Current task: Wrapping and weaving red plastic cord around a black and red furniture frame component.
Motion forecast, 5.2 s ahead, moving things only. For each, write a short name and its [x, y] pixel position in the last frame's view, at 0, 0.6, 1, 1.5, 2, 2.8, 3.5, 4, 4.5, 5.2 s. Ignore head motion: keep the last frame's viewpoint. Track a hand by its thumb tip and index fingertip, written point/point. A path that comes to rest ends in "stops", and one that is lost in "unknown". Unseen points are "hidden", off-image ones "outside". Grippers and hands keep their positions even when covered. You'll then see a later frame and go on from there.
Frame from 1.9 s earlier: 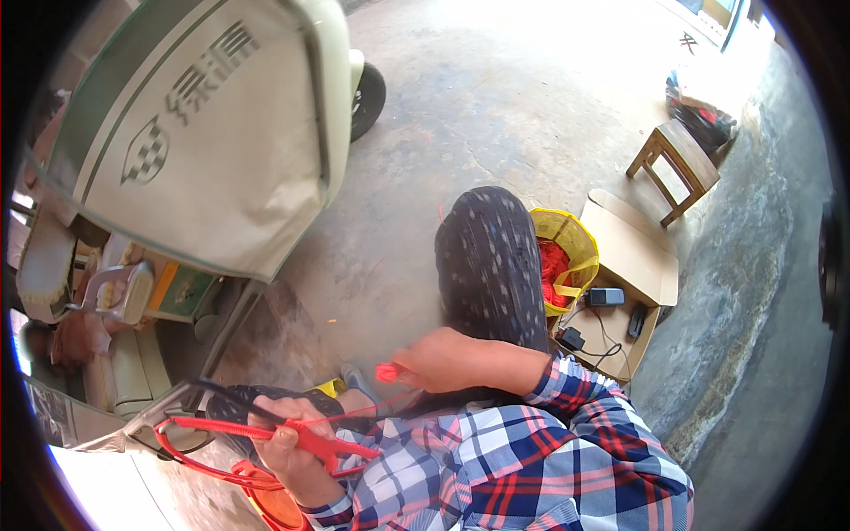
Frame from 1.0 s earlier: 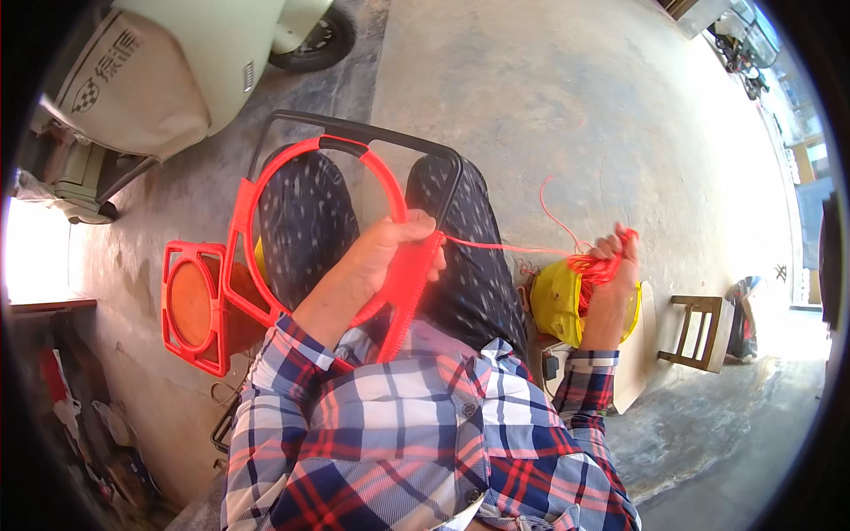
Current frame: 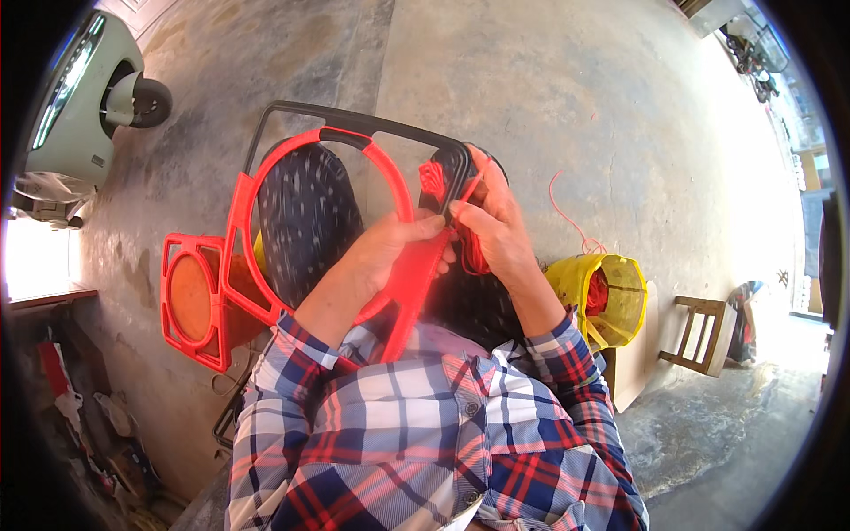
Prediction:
black and red furniture frame: [341, 232] [335, 232] [331, 236] [343, 234] [343, 234] [333, 238] [344, 233] [338, 233] [326, 240] [335, 237]
bundle of red plastic cord: [458, 219] [493, 249] [555, 320] [485, 174] [451, 175] [624, 340] [466, 197] [522, 263] [590, 314] [529, 194]
left hand: [441, 217]/[448, 227] [434, 215]/[439, 224] [428, 206]/[436, 214] [416, 207]/[415, 183] [419, 205]/[444, 183] [434, 212]/[439, 227] [452, 224]/[449, 231] [439, 214]/[439, 226] [403, 186]/[405, 197] [410, 205]/[418, 193]
right hand: [455, 199]/[462, 154] [517, 241]/[512, 220] [575, 286]/[563, 295] [486, 191]/[486, 177] [476, 223]/[492, 210] [675, 330]/[661, 318] [459, 203]/[455, 159] [555, 253]/[548, 245] [582, 303]/[581, 298] [529, 196]/[525, 184]

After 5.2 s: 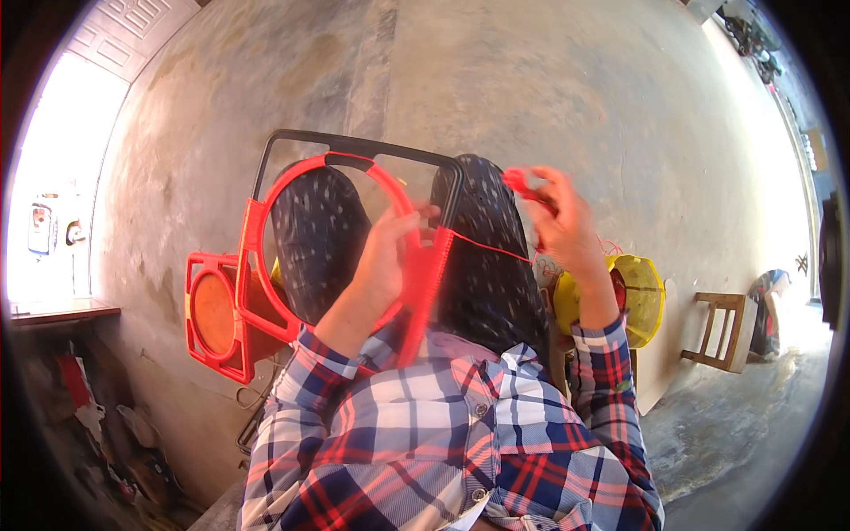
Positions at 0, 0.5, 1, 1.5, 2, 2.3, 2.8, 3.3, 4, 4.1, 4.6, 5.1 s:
bundle of red plastic cord: [534, 199] [462, 183] [638, 287] [514, 243] [596, 257] [486, 240] [509, 232] [591, 334] [471, 195] [475, 186] [553, 247] [658, 335]
left hand: [416, 216]/[424, 203] [415, 213]/[443, 200] [444, 222]/[453, 234] [449, 223]/[456, 235] [444, 222]/[448, 234] [455, 231]/[454, 240] [455, 227]/[452, 238] [432, 209]/[441, 221] [429, 215]/[439, 193] [425, 212]/[447, 196] [449, 219]/[458, 231] [443, 210]/[451, 223]
right hand: [534, 201]/[530, 189] [483, 207]/[497, 201] [650, 262]/[647, 252] [503, 246]/[502, 239] [583, 245]/[577, 227] [476, 240]/[472, 203] [534, 235]/[532, 218] [593, 308]/[587, 297] [464, 197]/[467, 176] [491, 189]/[499, 173] [578, 255]/[572, 242] [677, 311]/[676, 304]

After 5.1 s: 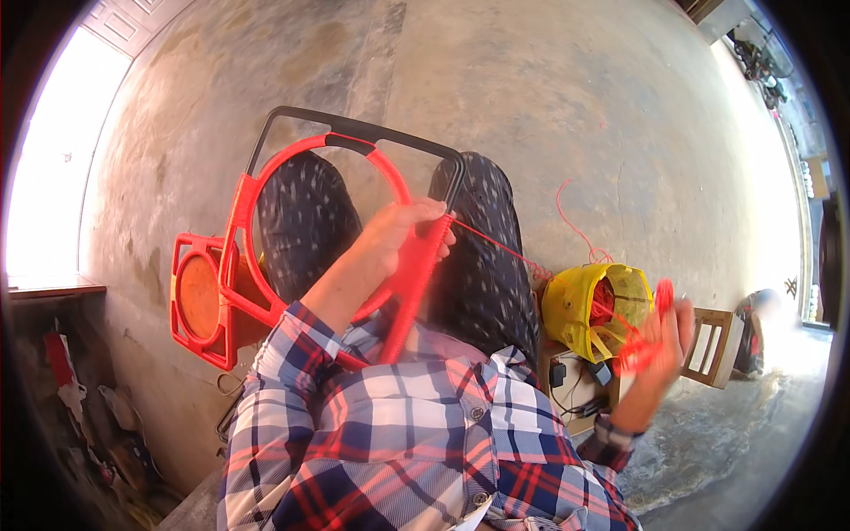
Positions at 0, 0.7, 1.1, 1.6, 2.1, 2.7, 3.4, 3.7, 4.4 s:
black and red furniture frame: [339, 235] [346, 230] [340, 230] [346, 231] [449, 172] [587, 206] [568, 228] [564, 234] [621, 235]
bundle of red plastic cord: [647, 339] [477, 204] [503, 247] [556, 314] [547, 286] [586, 280] [580, 281] [575, 285] [629, 275]
left hand: [440, 201]/[446, 215] [458, 221]/[456, 227] [448, 212]/[449, 224] [451, 211]/[455, 222] [544, 264]/[530, 263] [571, 258]/[582, 222] [525, 284]/[529, 267] [517, 277]/[522, 263] [542, 75]/outside
right hand: [666, 315]/[665, 309] [466, 203]/[460, 164] [524, 248]/[525, 247] [563, 285]/[560, 292] [574, 281]/[550, 253] [616, 259]/[603, 245] [596, 262]/[589, 261] [599, 281]/[600, 276] [724, 329]/[740, 292]

